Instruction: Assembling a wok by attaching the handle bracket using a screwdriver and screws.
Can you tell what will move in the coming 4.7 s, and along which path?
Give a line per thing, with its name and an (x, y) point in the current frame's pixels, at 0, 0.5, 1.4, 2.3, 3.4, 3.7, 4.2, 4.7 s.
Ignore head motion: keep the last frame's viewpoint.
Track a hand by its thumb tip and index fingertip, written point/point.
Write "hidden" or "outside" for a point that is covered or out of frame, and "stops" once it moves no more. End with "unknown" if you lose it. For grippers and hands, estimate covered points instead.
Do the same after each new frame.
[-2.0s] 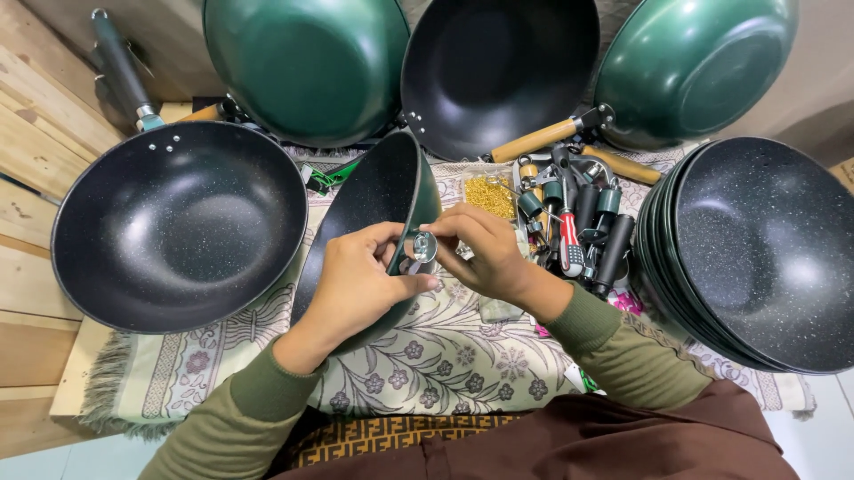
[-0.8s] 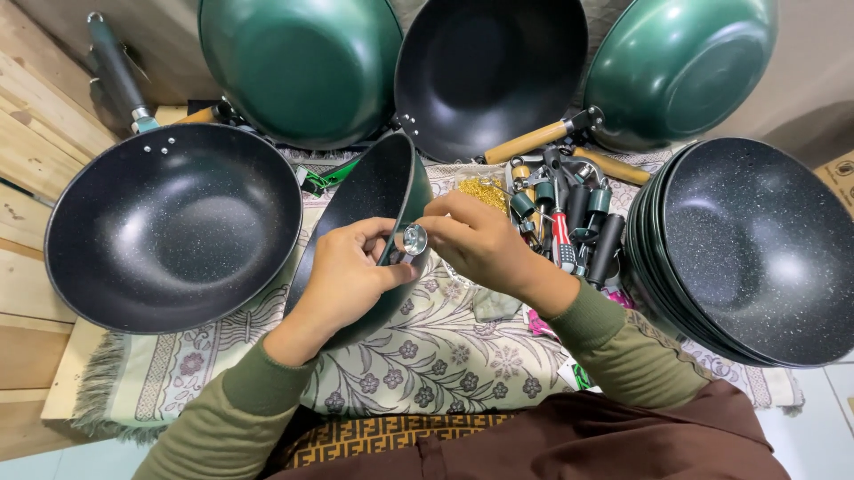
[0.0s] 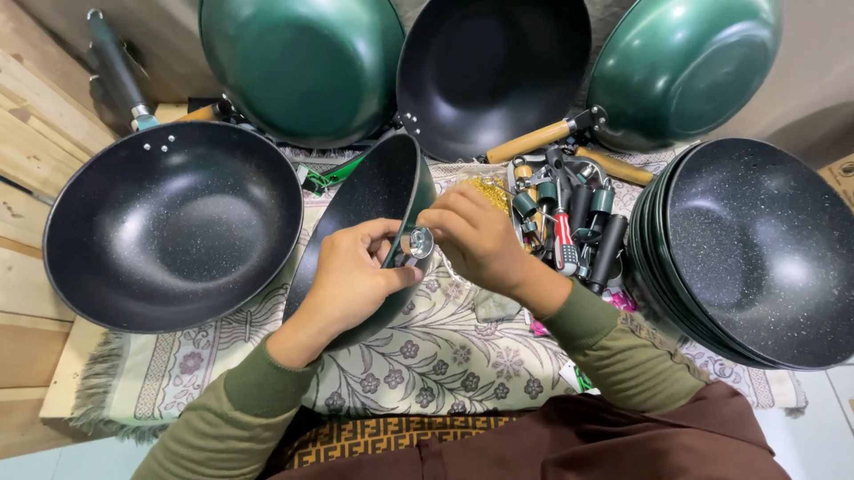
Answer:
green wok with black speckled interior: (363, 229) (349, 236) (357, 247) (350, 240) (351, 241) (345, 251) (354, 258) (354, 255)
metal handle bracket: (419, 244) (422, 250) (431, 222) (424, 223) (435, 236) (446, 247) (468, 262) (467, 262)
left hand: (410, 276)/(413, 237) (411, 280)/(390, 193) (364, 269)/(355, 300) (362, 266)/(355, 303) (372, 283)/(359, 309) (385, 294)/(368, 317) (399, 306)/(385, 321) (400, 306)/(386, 323)
right hand: (429, 218)/(412, 218) (394, 261)/(393, 235) (402, 238)/(405, 218) (466, 272)/(468, 266) (469, 181)/(479, 180) (422, 235)/(422, 231) (433, 273)/(428, 275) (434, 279)/(430, 280)

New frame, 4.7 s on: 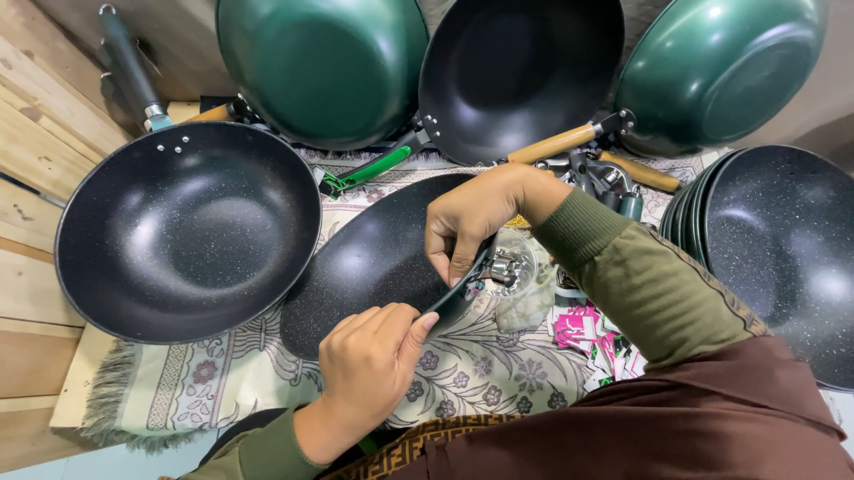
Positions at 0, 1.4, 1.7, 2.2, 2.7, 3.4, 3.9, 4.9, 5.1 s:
metal handle bracket: (499, 269) (501, 265) (494, 274) (489, 278) (483, 255) (466, 244) (461, 242) (454, 235) (454, 231)
left hand: (428, 314)/(413, 331) (435, 326)/(422, 334) (447, 335)/(454, 311) (437, 346)/(456, 309) (429, 328)/(450, 284) (424, 318)/(452, 277) (419, 316)/(445, 264) (419, 316)/(435, 259) (419, 312)/(435, 256)
right hand: (461, 285)/(456, 286) (529, 262)/(469, 282) (524, 268)/(468, 289) (529, 261)/(463, 273) (460, 259)/(453, 224) (484, 257)/(485, 248) (480, 265)/(476, 262) (482, 220)/(489, 215) (482, 217)/(497, 216)

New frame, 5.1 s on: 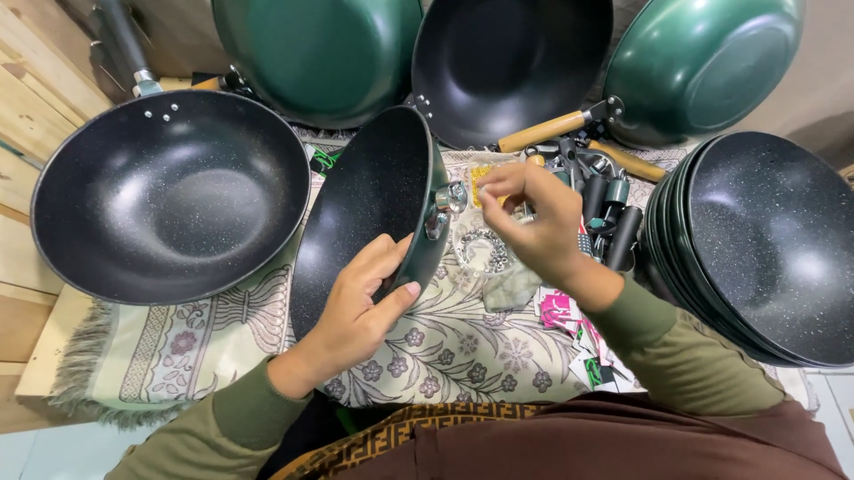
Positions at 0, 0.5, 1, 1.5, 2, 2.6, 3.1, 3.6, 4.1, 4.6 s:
metal handle bracket: (448, 203) (445, 198) (443, 197) (444, 197) (444, 197) (445, 197) (434, 192) (438, 193) (432, 189) (429, 192)
right hand: (476, 194)/(491, 192) (443, 228)/(444, 231) (446, 224)/(452, 231) (438, 226)/(438, 233) (434, 228)/(449, 223) (435, 229)/(445, 216) (435, 229)/(433, 208) (432, 224)/(431, 215) (432, 223)/(431, 206) (461, 217)/(432, 221)

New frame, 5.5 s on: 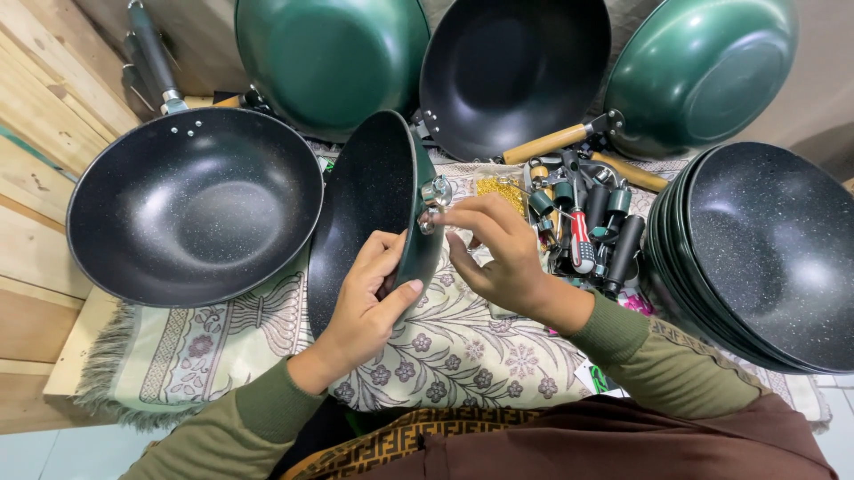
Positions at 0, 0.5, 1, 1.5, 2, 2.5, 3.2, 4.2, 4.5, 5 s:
metal handle bracket: (435, 197) (441, 199) stops
left hand: (418, 285)/(419, 226) (420, 288)/(423, 227) (422, 292)/(423, 233) (421, 299)/(422, 234) (420, 306)/(419, 225) (422, 306)/(421, 225) (419, 307)/(420, 222) (420, 310)/(425, 224) (417, 309)/(420, 221) (413, 309)/(414, 220)
right hand: (453, 225)/(435, 216) (438, 227)/(432, 223) (435, 229)/(436, 222) (443, 231)/(436, 232) (439, 236)/(442, 221) (440, 238)/(440, 228) (438, 236)/(436, 225) (445, 239)/(434, 237) (453, 227)/(442, 232) (434, 233)/(438, 223)

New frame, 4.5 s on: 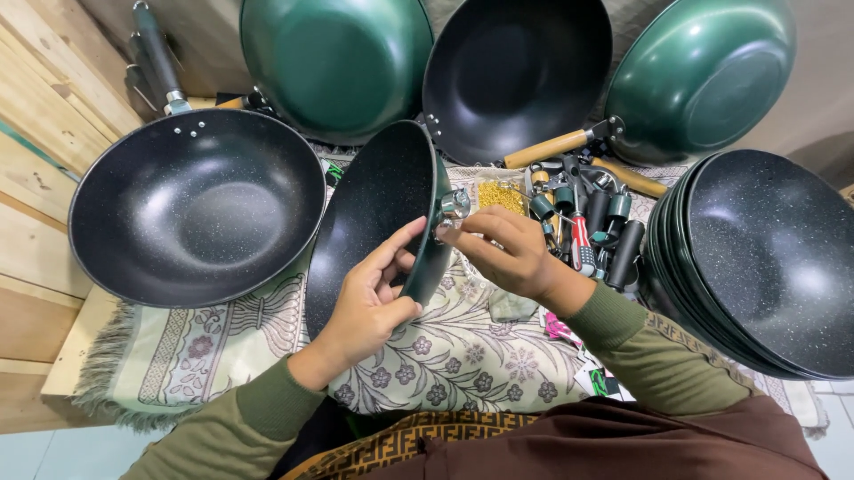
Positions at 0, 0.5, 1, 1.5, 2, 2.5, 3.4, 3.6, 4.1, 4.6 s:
right hand: (455, 229)/(443, 234) (436, 236)/(440, 226) (436, 232)/(436, 225) (437, 235)/(437, 229) (439, 230)/(439, 225) (451, 229)/(437, 230) (440, 235)/(442, 228) (444, 239)/(444, 226) stops

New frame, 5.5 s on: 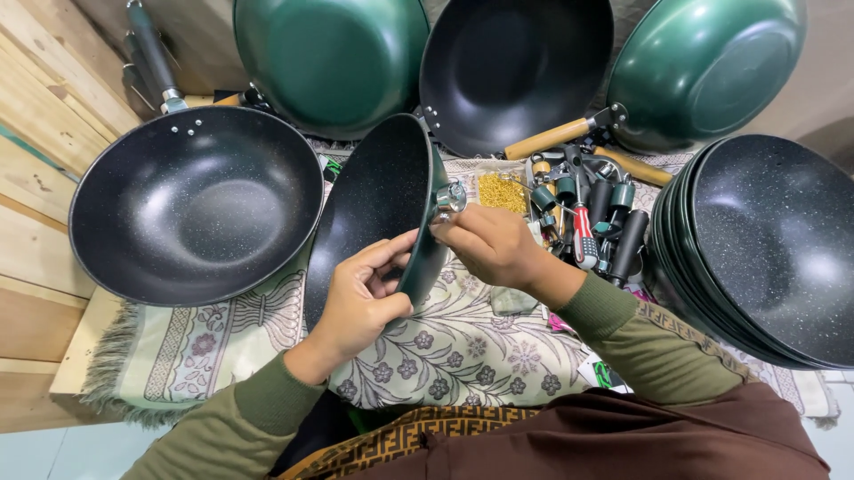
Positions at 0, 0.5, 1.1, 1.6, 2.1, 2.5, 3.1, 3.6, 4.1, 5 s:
green wok with black speckled interior: (378, 220) (375, 219) (376, 217) (376, 216) (375, 216) (375, 215) (370, 218) (365, 222) (382, 235) (456, 268)
metal handle bracket: (450, 200) (447, 199) (445, 195) (447, 196) (438, 195) (440, 202) (437, 209) (439, 213) (469, 203) (545, 170)
round clear tub of silver fasteners: hidden hidden hidden hidden hidden (490, 252) (462, 205) (436, 162) (442, 154) (442, 154)
left hand: (408, 311)/(418, 236) (411, 311)/(419, 237) (411, 311)/(417, 232) (410, 310)/(418, 235) (409, 307)/(417, 230) (408, 310)/(415, 233) (409, 318)/(416, 238) (407, 322)/(417, 244) (451, 309)/(451, 235) (574, 243)/(533, 203)
right hand: (437, 234)/(432, 230) (433, 232)/(433, 219) (441, 229)/(431, 225) (436, 227)/(432, 221) (453, 212)/(453, 203) (520, 221)/(516, 219) (468, 202)/(476, 203) (461, 191)/(477, 171) (457, 345)/(467, 222) (560, 269)/(536, 213)

